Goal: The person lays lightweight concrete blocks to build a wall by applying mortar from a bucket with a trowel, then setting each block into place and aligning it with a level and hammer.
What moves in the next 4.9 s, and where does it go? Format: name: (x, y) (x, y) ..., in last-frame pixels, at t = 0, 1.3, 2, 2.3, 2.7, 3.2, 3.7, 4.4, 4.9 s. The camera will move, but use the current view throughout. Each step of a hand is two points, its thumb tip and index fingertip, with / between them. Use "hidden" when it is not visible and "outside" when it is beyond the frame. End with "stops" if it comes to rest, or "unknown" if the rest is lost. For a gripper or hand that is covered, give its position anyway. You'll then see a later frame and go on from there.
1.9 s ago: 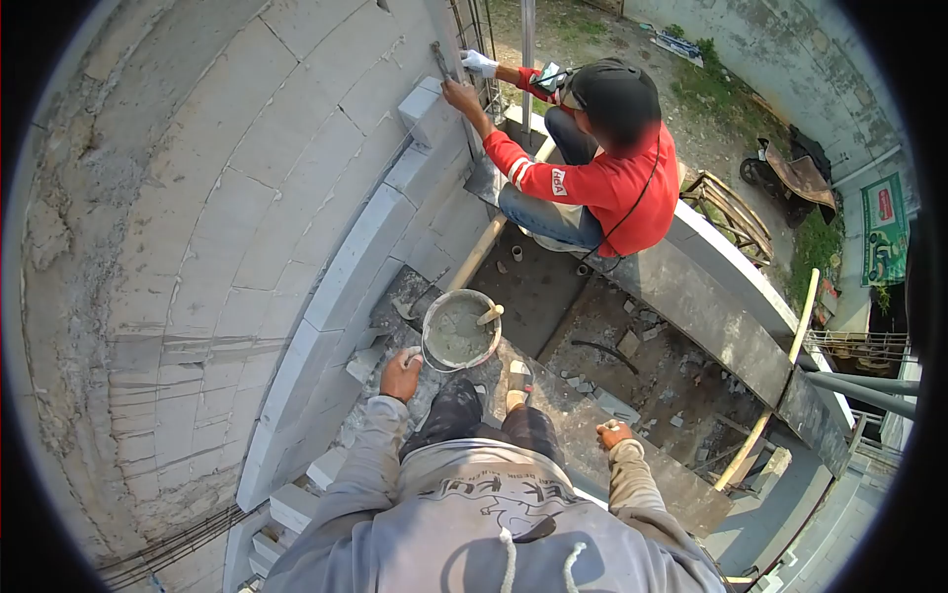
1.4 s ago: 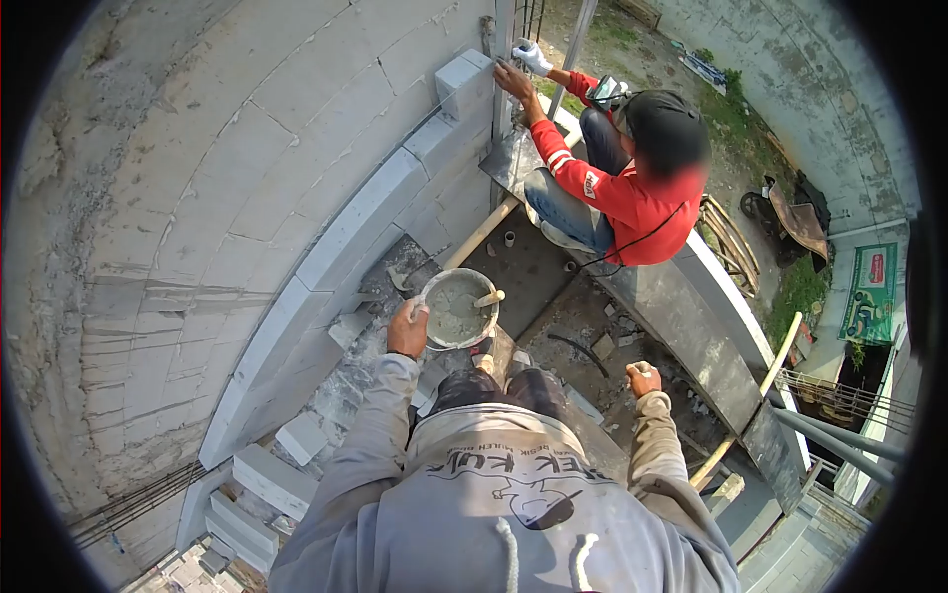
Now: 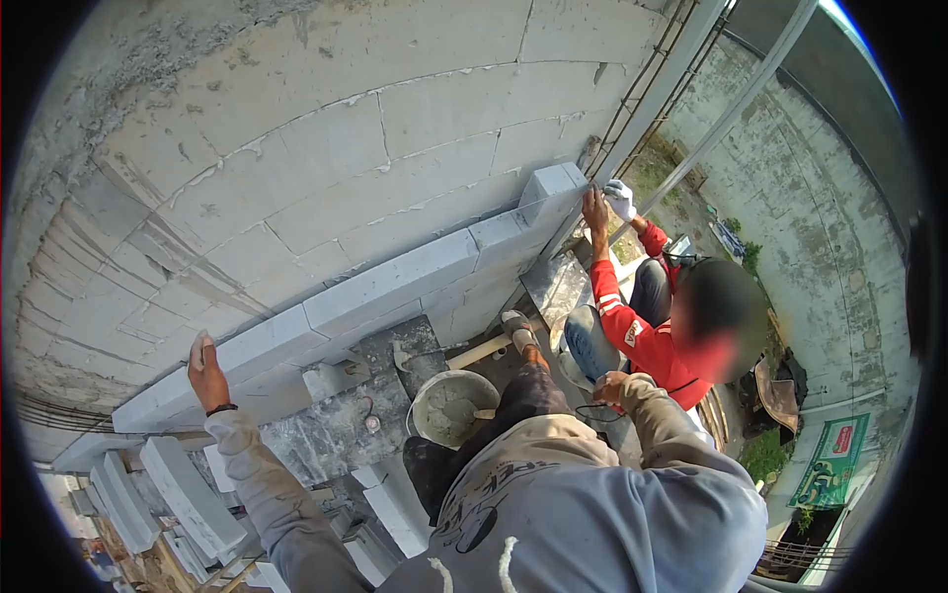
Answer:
left hand: (203, 340)/(204, 332) (271, 168)/(243, 200) (278, 163)/(250, 199) (283, 178)/(253, 199) (500, 167)/(479, 162) (598, 167)/(601, 168) (599, 178)/(600, 181) stops
right hand: (594, 398)/(602, 397) (608, 188)/(606, 187) (599, 191)/(597, 185) (604, 192)/(600, 188) stops

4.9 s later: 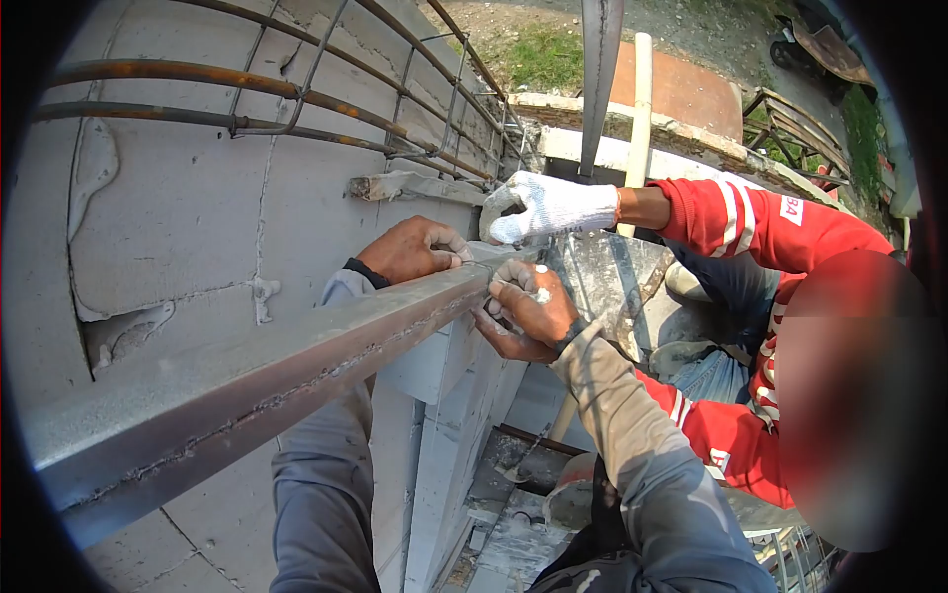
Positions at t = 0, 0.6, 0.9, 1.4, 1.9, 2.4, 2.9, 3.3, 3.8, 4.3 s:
left hand: (456, 264)/(463, 260) (453, 266)/(462, 262) (461, 270)/(466, 265) (461, 270)/(464, 268) (455, 278)/(460, 260) (458, 266)/(466, 260) (454, 261)/(458, 259) (449, 271)/(436, 267) (445, 332)/(440, 314) (453, 312)/(455, 285)
right hand: (500, 288)/(501, 295) (497, 289)/(495, 296) (498, 287)/(493, 294) (496, 290)/(496, 288) (496, 282)/(495, 270) (499, 269)/(497, 268) (490, 239)/(490, 240) (482, 254)/(492, 258) (502, 277)/(501, 282) (497, 237)/(500, 241)

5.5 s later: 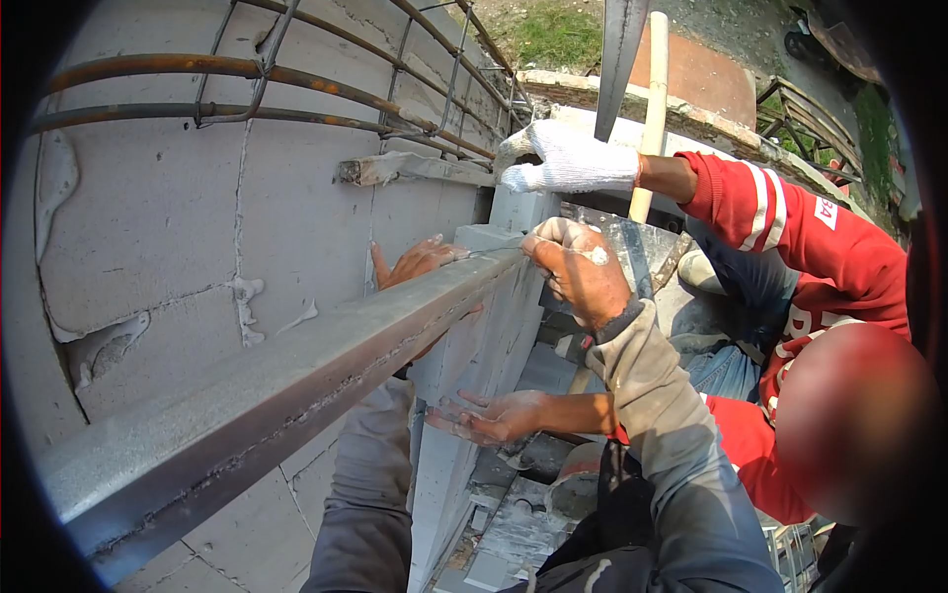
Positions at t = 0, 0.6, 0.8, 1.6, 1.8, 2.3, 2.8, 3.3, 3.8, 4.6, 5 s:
thin guide string line: (501, 249) (496, 274) (491, 277) (513, 235) (511, 262) (500, 276) (508, 272) (506, 265) (501, 263) (491, 274) (484, 284)
left hand: (478, 310)/(461, 259) (463, 299)/(455, 257) (461, 298)/(454, 255) (469, 298)/(465, 257) (452, 278)/(457, 258) (427, 266)/(435, 247) (367, 327)/(365, 306) (452, 282)/(455, 254) (457, 278)/(458, 248) (454, 271)/(459, 248) (423, 276)/(419, 246)
right hand: (531, 243)/(530, 260) (531, 320)/(519, 324) (501, 330)/(490, 331) (561, 227)/(566, 226) (560, 286)/(559, 290) (547, 314)/(544, 320) (548, 313)/(543, 319) (560, 292)/(554, 298) (551, 287)/(550, 293) (492, 326)/(494, 326) (458, 314)/(449, 320)

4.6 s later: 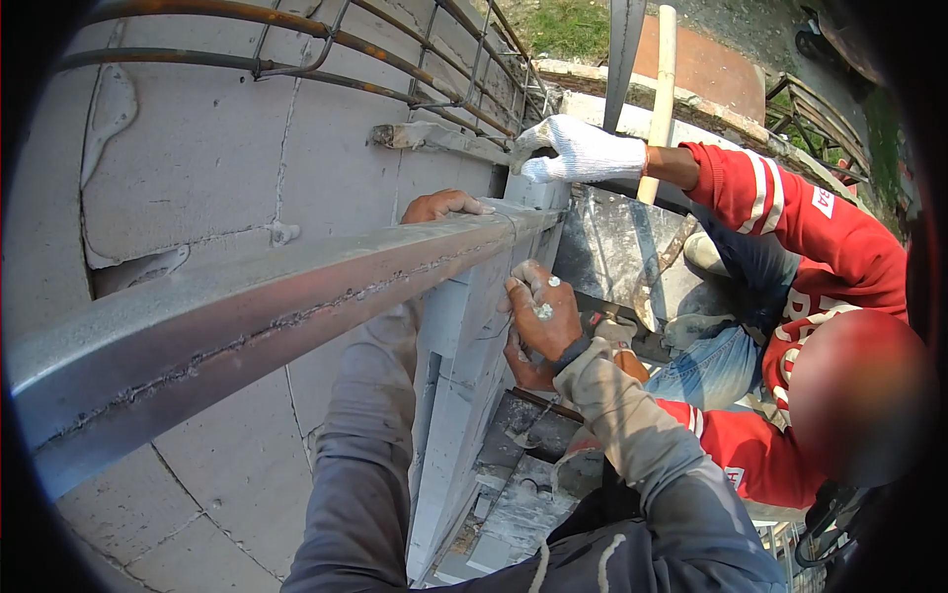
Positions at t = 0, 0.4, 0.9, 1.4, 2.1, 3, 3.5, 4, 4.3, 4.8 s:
left hand: (479, 233)/(483, 213) (451, 236)/(447, 208) (426, 266)/(422, 261) (456, 196)/(437, 221) (502, 190)/(485, 206) (493, 256)/(471, 203) (491, 263)/(498, 219) (483, 256)/(496, 221) stops
right hand: (513, 285)/(514, 286) (482, 272)/(473, 278) (497, 273)/(498, 260) (509, 262)/(517, 216) (514, 259)/(522, 226) (513, 250)/(486, 181) (517, 256)/(518, 227) stops

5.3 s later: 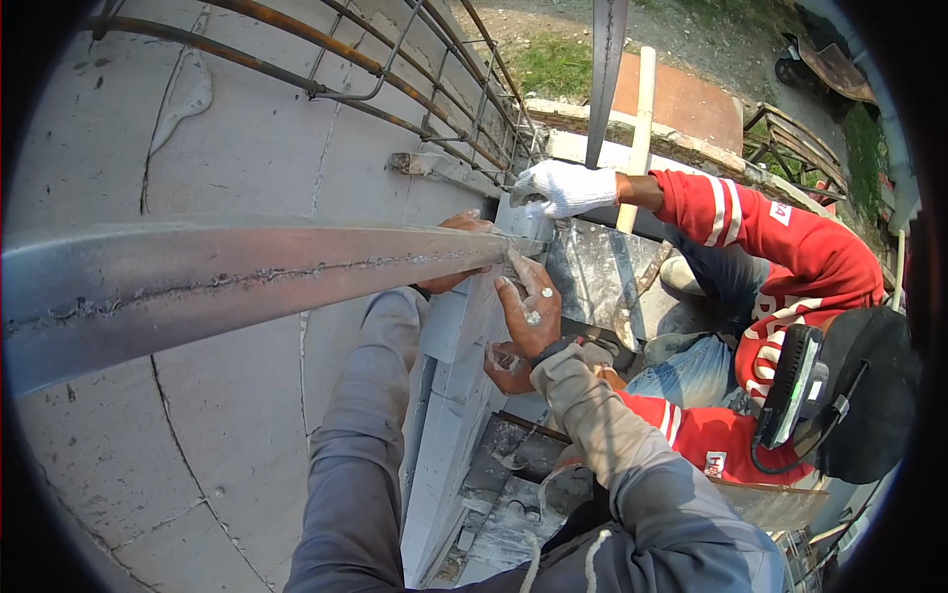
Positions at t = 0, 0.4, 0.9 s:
left hand: (483, 269)/(494, 243) (487, 271)/(498, 240) (426, 288)/(414, 253)
right hand: (504, 285)/(511, 256) (509, 286)/(511, 252) (511, 319)/(529, 274)

